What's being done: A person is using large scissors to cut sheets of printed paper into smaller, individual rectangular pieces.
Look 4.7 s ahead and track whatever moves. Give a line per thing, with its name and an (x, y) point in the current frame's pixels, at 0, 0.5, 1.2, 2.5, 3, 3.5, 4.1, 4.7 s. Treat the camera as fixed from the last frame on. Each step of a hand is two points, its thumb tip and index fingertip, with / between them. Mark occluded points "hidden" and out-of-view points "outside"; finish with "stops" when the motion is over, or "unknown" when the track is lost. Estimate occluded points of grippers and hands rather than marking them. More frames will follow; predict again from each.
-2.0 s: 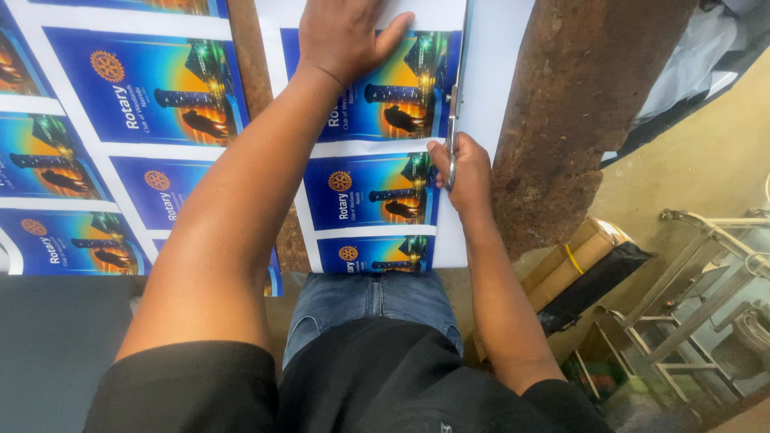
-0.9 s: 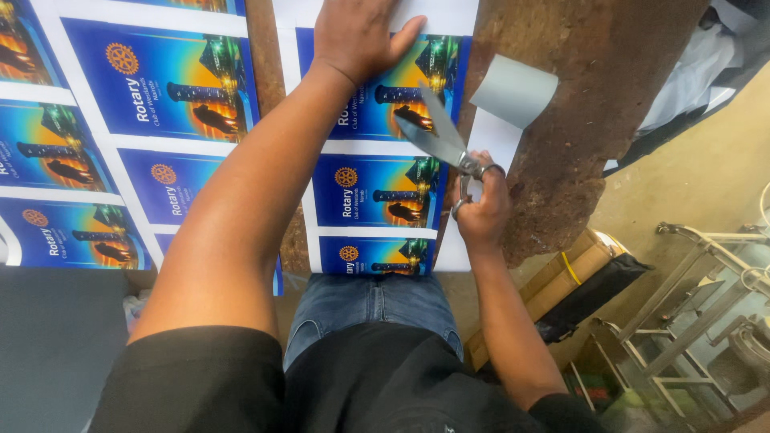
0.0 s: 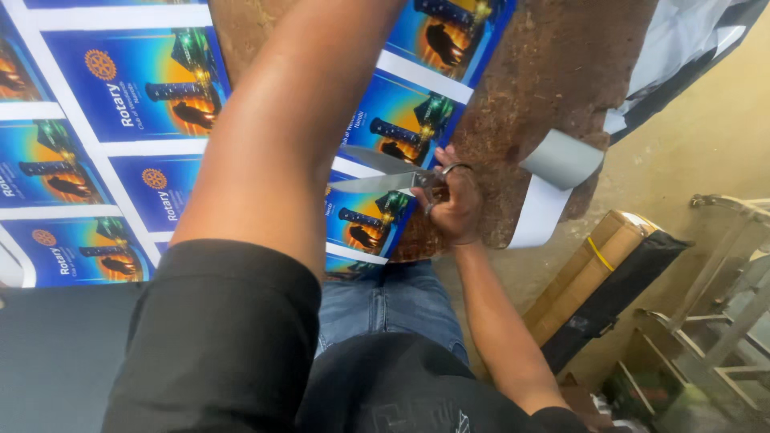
large metal scissors: (419, 179) (420, 164) (502, 85) (466, 234) (398, 236) (430, 237) (482, 248) (460, 271)
strip of blue Rotary prints: (403, 90) (387, 81) (435, 103) (439, 73) (398, 98) (257, 116) (255, 131) (259, 145)
right hand: (411, 187)/(437, 165) (423, 178)/(449, 156) (482, 127)/(527, 95) (454, 272)/(465, 274) (392, 276)/(407, 276) (408, 265)/(419, 273) (463, 282)/(469, 289) (451, 309)/(457, 309)

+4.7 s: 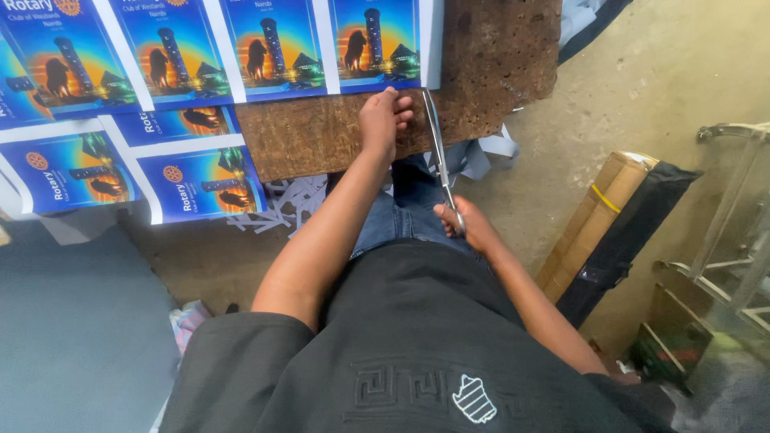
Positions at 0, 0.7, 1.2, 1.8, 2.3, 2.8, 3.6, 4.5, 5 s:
large metal scissors: (442, 166) (429, 156) (428, 147) (426, 140) (426, 139) (425, 140) (426, 122) (424, 110) (423, 108)
strip of blue Rotary prints: (229, 46) (228, 57) (234, 64) (230, 71) (228, 68) stops
left hand: (393, 88)/(397, 93) (397, 82)/(409, 90) (404, 80)/(411, 100) (401, 78)/(412, 99) (401, 78)/(411, 99) (400, 77)/(410, 99) (401, 78)/(408, 101) (400, 77)/(401, 103) (399, 77)/(399, 103)
right hand: (435, 204)/(443, 210) (427, 185)/(429, 199) (413, 186)/(420, 190) (409, 176)/(418, 180) (412, 175)/(417, 181) (412, 173)/(417, 182) (410, 160)/(418, 167) (409, 145)/(416, 153) (408, 142)/(415, 152)

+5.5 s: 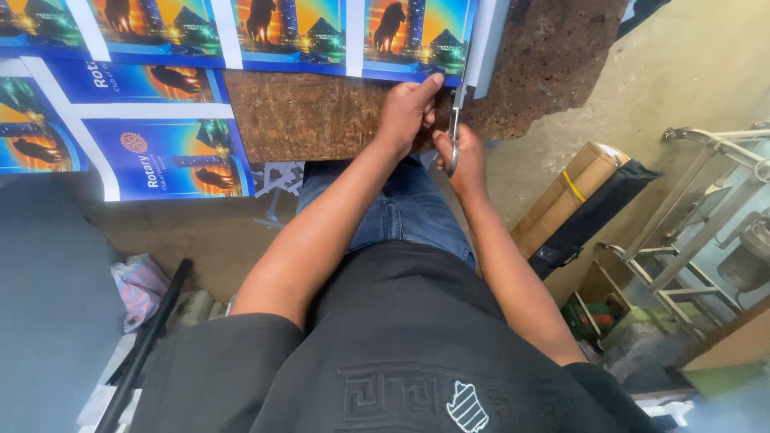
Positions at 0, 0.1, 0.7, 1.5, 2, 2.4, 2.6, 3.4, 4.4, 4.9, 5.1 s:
large metal scissors: (460, 96) (459, 95) (460, 80) (462, 67) (465, 57) (464, 53) (464, 51) (466, 41) (470, 22) (499, 44) (528, 46)
short white paper offcut: hidden hidden hidden (497, 33) (497, 33) (497, 33) (497, 33) (497, 33) (497, 33) (520, 26) (497, 32)
left hand: (440, 75)/(426, 108) (440, 75)/(427, 108) (441, 76)/(428, 109) (443, 78)/(428, 111) (450, 77)/(434, 113) (442, 78)/(427, 109) (439, 77)/(424, 106) (419, 73)/(412, 97) (419, 75)/(412, 98) (422, 70)/(415, 92) (410, 73)/(413, 90)
right hand: (437, 132)/(443, 142) (437, 132)/(442, 143) (437, 113)/(442, 125) (439, 99)/(445, 112) (440, 91)/(446, 107) (441, 87)/(447, 100) (440, 88)/(447, 101) (452, 70)/(451, 83) (452, 57)/(456, 74) (473, 81)/(480, 93) (512, 76)/(520, 72)

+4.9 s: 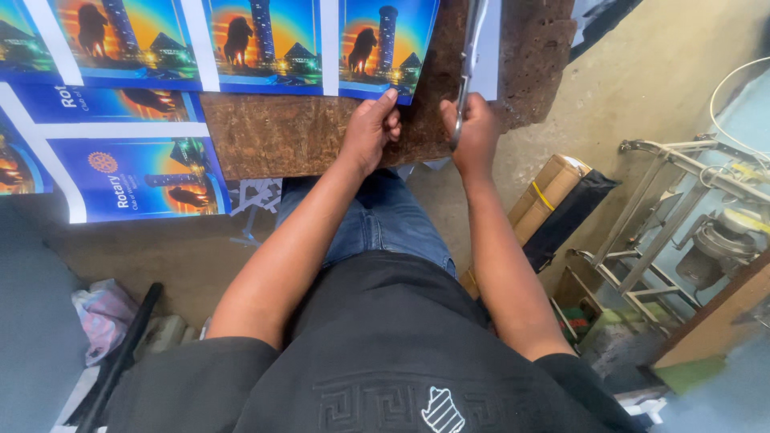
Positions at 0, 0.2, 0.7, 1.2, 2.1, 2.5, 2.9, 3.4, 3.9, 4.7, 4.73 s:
large metal scissors: (467, 66) (493, 68) (463, 127) (484, 212) (420, 167) (420, 167) (420, 168) (419, 169) (418, 167) (419, 156) (419, 156)
strip of blue Rotary prints: (205, 43) (203, 44) (203, 40) (210, 33) (301, 77) (306, 81) stops
short white paper offcut: (485, 51) (465, 56) (445, 200) stops
left hand: (397, 90)/(391, 111) (385, 93)/(389, 109) (328, 94)/(340, 96) (322, 69)/(325, 77) (406, 101)/(410, 109) (410, 102)/(412, 116) (409, 102)/(411, 116) (408, 101)/(409, 115) (408, 102)/(410, 116) (408, 104)/(411, 125) (408, 104)/(411, 124)
right hand: (445, 100)/(452, 111) (480, 95)/(487, 92) (472, 153)/(483, 122) (472, 243)/(478, 246) (407, 201)/(414, 207) (406, 200)/(413, 205) (407, 198)/(414, 206) (406, 197)/(413, 208) (406, 198)/(415, 209) (405, 188)/(414, 197) (405, 188)/(413, 197)

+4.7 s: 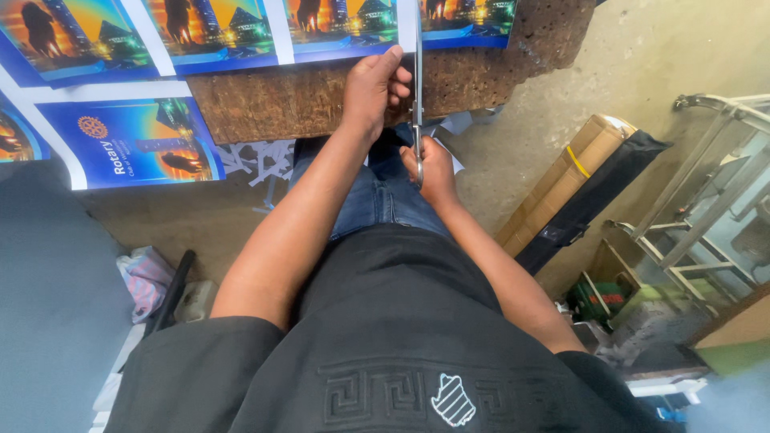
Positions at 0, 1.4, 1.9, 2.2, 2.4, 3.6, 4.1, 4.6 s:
large metal scissors: (417, 113) (415, 95) (417, 82) (415, 78) (416, 72) (415, 62) (415, 47) (415, 31)
left hand: (398, 49)/(402, 74) (378, 44)/(377, 79) (378, 47)/(376, 83) (376, 48)/(375, 82) (376, 50)/(375, 84) (375, 53)/(372, 88) stops
right hand: (402, 150)/(412, 160) (398, 134)/(407, 144) (399, 123)/(409, 134) (396, 123)/(407, 133) (396, 114)/(407, 123) (397, 100)/(406, 111) (395, 85)/(405, 96) (396, 73)/(397, 75)

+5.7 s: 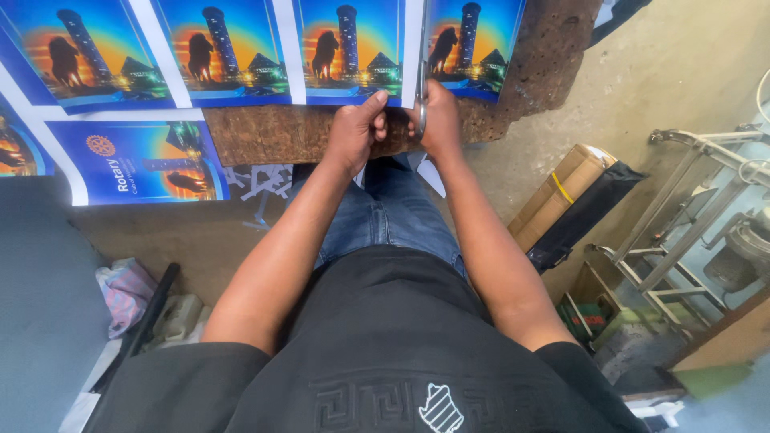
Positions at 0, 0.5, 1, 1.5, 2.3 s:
large metal scissors: (423, 53) (423, 40) (435, 86) (416, 173) (410, 154)
strip of blue Rotary prints: (289, 51) (272, 48) (217, 45) (221, 53) (228, 62)
left hand: (383, 93)/(379, 127) (384, 94)/(379, 125) (386, 76)/(390, 107) (382, 77)/(385, 94) (389, 77)/(391, 92)
right hand: (401, 99)/(410, 103) (408, 81)/(409, 90) (419, 136)/(422, 144) (408, 216)/(413, 215) (398, 193)/(403, 195)

